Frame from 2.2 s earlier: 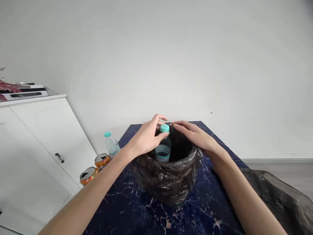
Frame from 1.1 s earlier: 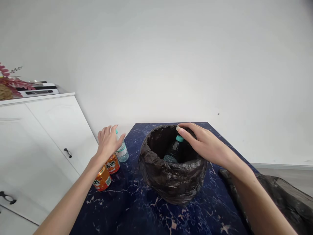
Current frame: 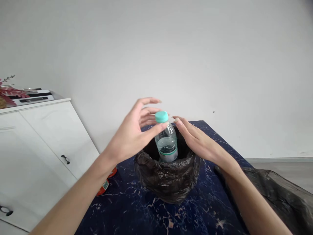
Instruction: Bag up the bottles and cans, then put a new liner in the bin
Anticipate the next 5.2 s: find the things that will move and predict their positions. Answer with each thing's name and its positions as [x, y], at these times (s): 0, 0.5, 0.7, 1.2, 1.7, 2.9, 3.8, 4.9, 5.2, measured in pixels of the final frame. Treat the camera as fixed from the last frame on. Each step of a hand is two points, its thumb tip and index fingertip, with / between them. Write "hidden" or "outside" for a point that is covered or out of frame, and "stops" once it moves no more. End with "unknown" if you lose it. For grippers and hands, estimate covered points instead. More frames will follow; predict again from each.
clear plastic bottle with teal cap: [166, 139] [178, 147] [181, 151] stops
orange soda can: [113, 172] [113, 172] [113, 172] [113, 172] [108, 167] [159, 147] [165, 157] stops
orange soda can: [102, 187] [102, 187] [102, 187] [102, 187] [102, 187] [102, 187] [99, 182] [166, 136] [164, 141]
left hand: [166, 126]/[162, 105] [184, 151]/[188, 134] [177, 136]/[181, 130] [116, 142]/[114, 138] [111, 159]/[102, 152] [163, 150]/[169, 124] [104, 172]/[94, 168] [173, 145]/[173, 124] [154, 122]/[154, 118]
right hand: [176, 122]/[168, 119] [180, 118]/[170, 118] [178, 120]/[169, 122] [172, 127]/[170, 124] [171, 136]/[171, 125] [174, 131]/[173, 121] [173, 133]/[172, 123] [176, 129]/[174, 120] [182, 121]/[178, 120]

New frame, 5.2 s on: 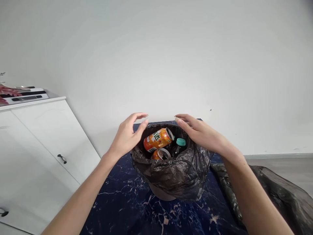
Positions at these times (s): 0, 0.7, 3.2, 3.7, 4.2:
filled black trash bag: [171, 168] [170, 164] [168, 134] [168, 134] [164, 127]
left hand: [149, 121]/[148, 117] [135, 139]/[138, 139] [106, 139]/[110, 140] [145, 129]/[148, 126] [124, 112]/[133, 111]
right hand: [176, 119]/[173, 119] [179, 123]/[175, 124] [228, 104]/[232, 106] [197, 151]/[189, 140] [196, 105]/[186, 106]

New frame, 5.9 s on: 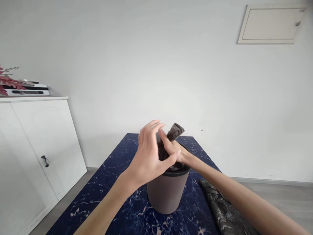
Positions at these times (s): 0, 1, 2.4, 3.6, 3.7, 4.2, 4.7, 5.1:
filled black trash bag: [170, 145] [171, 156] [174, 154] [171, 157] [170, 157] [169, 157] stops
left hand: [176, 153]/[168, 131] [164, 148]/[167, 148] [175, 147]/[169, 152] [168, 136]/[170, 139] [171, 137]/[173, 136] [170, 139]/[168, 142] [163, 139]/[160, 142] [157, 137]/[155, 141]

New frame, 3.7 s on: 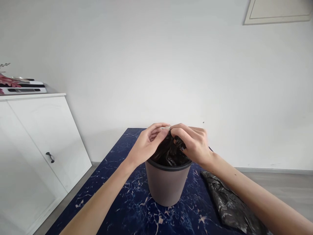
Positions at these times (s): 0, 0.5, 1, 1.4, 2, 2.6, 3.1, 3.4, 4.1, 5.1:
filled black trash bag: [169, 149] [168, 150] [167, 150] [166, 151] [165, 152] [166, 150] [167, 150] [168, 151] [165, 151] [236, 133]
mauve waste bin with dark rim: [167, 177] [167, 177] [167, 177] [167, 177] [167, 177] [167, 177] [167, 177] [167, 177] [167, 177] [168, 166]
left hand: [169, 129]/[171, 128] [168, 131]/[167, 134] [161, 131]/[158, 135] [155, 130]/[153, 134] [162, 130]/[159, 133] [166, 129]/[168, 136] [158, 129]/[158, 137] [155, 127]/[153, 137] [164, 120]/[169, 127] [174, 174]/[168, 161]
right hand: [185, 135]/[172, 137] [186, 138]/[164, 126] [188, 144]/[166, 128] [190, 149]/[170, 135] [169, 143]/[166, 137] [178, 150]/[182, 154] [186, 153]/[190, 161] [192, 151]/[197, 159] [168, 144]/[170, 139] [253, 117]/[263, 120]

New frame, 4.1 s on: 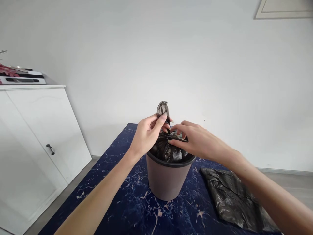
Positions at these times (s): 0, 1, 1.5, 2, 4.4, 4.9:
filled black trash bag: [168, 146] [241, 131] [205, 147] [205, 151] stops
mauve waste bin with dark rim: [168, 172] [169, 162] [157, 147] stops
empty black bin liner: [237, 199] [237, 199] [237, 199] [237, 199] [207, 191] [194, 185]
left hand: [169, 115]/[173, 122] [176, 169]/[170, 156] [164, 148]/[159, 139] [151, 164]/[147, 158] [142, 158]/[136, 167] [156, 177]/[148, 184]
right hand: [170, 139]/[172, 135] [259, 116]/[268, 119] [220, 139]/[219, 142] [234, 153]/[236, 150] [219, 194]/[226, 189] [184, 204]/[183, 205]

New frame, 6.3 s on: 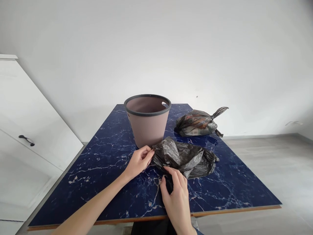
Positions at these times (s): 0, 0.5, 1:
left hand: [155, 150]/[151, 159] [150, 146]/[146, 156] [148, 148]/[144, 157]
right hand: [164, 178]/[164, 169] [165, 179]/[166, 178] [162, 179]/[159, 171]

